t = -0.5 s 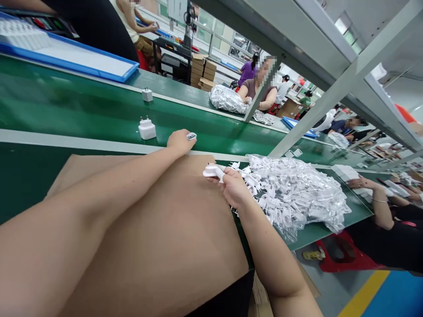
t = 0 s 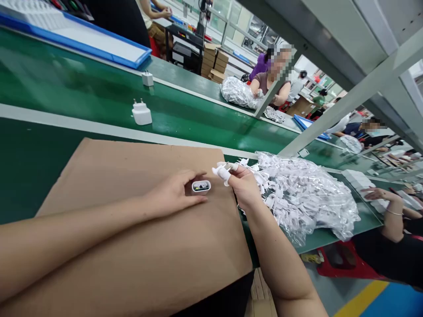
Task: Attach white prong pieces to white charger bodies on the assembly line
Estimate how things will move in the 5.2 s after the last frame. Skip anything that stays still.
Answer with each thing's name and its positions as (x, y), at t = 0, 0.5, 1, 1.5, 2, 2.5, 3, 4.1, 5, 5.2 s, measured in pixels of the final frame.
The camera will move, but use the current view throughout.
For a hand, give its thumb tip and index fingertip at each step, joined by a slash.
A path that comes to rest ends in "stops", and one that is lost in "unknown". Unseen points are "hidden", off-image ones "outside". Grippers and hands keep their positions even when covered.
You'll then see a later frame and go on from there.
white charger body: (201, 187) (191, 184) (192, 186) (196, 196) (203, 196) (202, 194) (207, 190) (200, 193) (194, 186) (191, 169)
white prong piece: (220, 170) (192, 180) (195, 183) (200, 192) (210, 197) (211, 190) (210, 173) (205, 189) (193, 175) (191, 160)
left hand: (208, 194)/(208, 178) (206, 191)/(201, 187) (207, 192)/(200, 189) (202, 200)/(208, 187) (202, 195)/(202, 186) (198, 191)/(196, 176) (198, 193)/(195, 173) (186, 184)/(190, 179) (186, 180)/(185, 170) (185, 162)/(182, 152)
right hand: (215, 171)/(217, 166) (209, 185)/(196, 178) (210, 186)/(204, 184) (211, 187)/(207, 186) (205, 186)/(199, 180) (200, 182)/(202, 172) (211, 191)/(202, 169) (223, 171)/(224, 157) (238, 177)/(228, 169) (238, 176)/(227, 167)

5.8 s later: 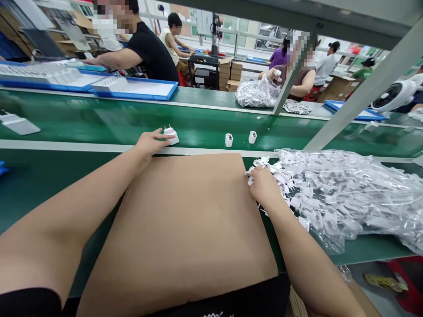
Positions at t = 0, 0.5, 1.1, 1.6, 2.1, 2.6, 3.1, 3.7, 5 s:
white charger body: (172, 138) (152, 137) stops
white prong piece: (169, 130) (147, 130) stops
white charger body: (229, 140) (229, 140) (212, 173) (187, 174) (175, 176) (171, 180) (192, 146) (135, 137) (135, 137)
white prong piece: (251, 179) (229, 177) (226, 177) (193, 168) (181, 176) (174, 178) (191, 140) (130, 130) (130, 130)
white charger body: (252, 137) (252, 137) (252, 137) (252, 137) (252, 137) (252, 137) (252, 137) hidden (207, 184)
white prong piece: hidden hidden hidden hidden hidden hidden hidden (245, 166) (219, 186)
left hand: (172, 142)/(172, 136) (216, 148)/(210, 134) (216, 180)/(221, 161) (220, 195)/(223, 185) (219, 193)/(219, 190) (219, 194)/(219, 191) (211, 153)/(209, 143) unknown
right hand: (257, 184)/(245, 179) (239, 181)/(233, 175) (228, 187)/(231, 170) (222, 185)/(223, 177) (229, 189)/(219, 187) (228, 188)/(220, 190) (252, 175)/(249, 167) (242, 167)/(241, 158) (229, 186)/(215, 184)

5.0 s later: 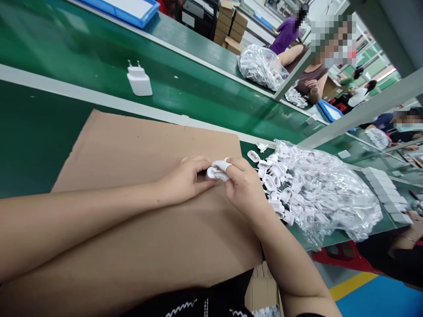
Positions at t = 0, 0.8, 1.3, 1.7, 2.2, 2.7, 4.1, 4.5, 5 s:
white charger body: (211, 174) (212, 173) (191, 105) (161, 91) (161, 91) (161, 91) hidden hidden hidden
white prong piece: (215, 172) (216, 170) (191, 97) (159, 80) (159, 80) (159, 80) hidden hidden hidden
white prong piece: hidden hidden hidden (235, 162) (217, 159) (223, 156) (217, 157) (215, 151) (216, 150)
left hand: (221, 179)/(215, 178) (223, 183)/(218, 178) (196, 113)/(190, 99) (208, 129)/(201, 119) (219, 153)/(217, 154) (217, 156)/(215, 156) (221, 157)/(216, 160) (220, 153)/(218, 154) (219, 155)/(218, 155)
right hand: (229, 175)/(212, 170) (229, 176)/(214, 164) (258, 166)/(250, 158) (237, 166)/(235, 158) (225, 171)/(220, 155) (236, 167)/(229, 155) (253, 152)/(246, 140) (248, 153)/(244, 139) (231, 163)/(237, 141)

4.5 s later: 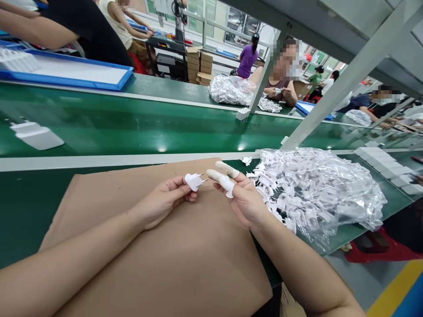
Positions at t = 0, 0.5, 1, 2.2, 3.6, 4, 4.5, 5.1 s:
white charger body: (285, 141) (285, 141) (285, 141) (285, 141) (243, 169) (190, 193) (185, 187) (199, 207)
white prong piece: (194, 181) (193, 181) (196, 193) (201, 206) (196, 218) (213, 198) (219, 184) (207, 194)
left hand: (197, 183)/(199, 182) (196, 185)/(200, 183) (198, 193)/(197, 196) (186, 176)/(181, 175) (232, 171)/(230, 160) (189, 189)/(189, 176) (186, 196)/(192, 191) (203, 215)/(203, 198)
right hand: (219, 178)/(215, 164) (209, 190)/(212, 166) (198, 201)/(199, 189) (212, 213)/(208, 206) (207, 222)/(204, 216) (220, 202)/(217, 200) (222, 186)/(224, 186) (212, 197)/(205, 193)

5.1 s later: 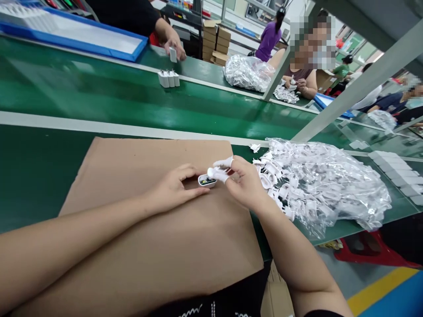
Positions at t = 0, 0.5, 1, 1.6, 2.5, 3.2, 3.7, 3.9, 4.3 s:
white charger body: (207, 180) (189, 180) (189, 184) (208, 141) (70, 89) stops
white prong piece: (214, 173) (190, 177) (190, 180) (209, 133) (58, 75) stops
white prong piece: hidden hidden hidden hidden (235, 156) (226, 166) (221, 164) stops
left hand: (209, 189)/(211, 174) (209, 187)/(208, 182) (208, 187)/(206, 184) (208, 145)/(204, 139) (222, 174)/(224, 164) (223, 169)/(220, 171) (219, 159)/(215, 164) (216, 162)/(215, 165) (215, 164)/(215, 167)
right hand: (220, 173)/(214, 169) (217, 179)/(208, 180) (218, 178)/(207, 176) (237, 158)/(244, 145) (235, 161)/(234, 154) (225, 166)/(227, 155) (220, 170)/(222, 160) stops

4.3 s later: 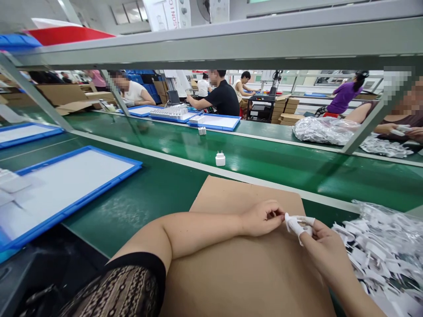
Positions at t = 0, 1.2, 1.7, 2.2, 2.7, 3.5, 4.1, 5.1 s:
white prong piece: (290, 222) (290, 226) (290, 226) (290, 226) (288, 210) (299, 222) (284, 244) (280, 253)
white charger body: hidden hidden (388, 202) (388, 202) (388, 202) (388, 202) (388, 202) (341, 199)
left hand: (285, 219)/(284, 221) (286, 221)/(280, 222) (288, 222)/(281, 223) (290, 222)/(282, 224) (287, 211)/(280, 212) (294, 221)/(284, 222) (285, 203)/(277, 214) (316, 196)/(317, 187)

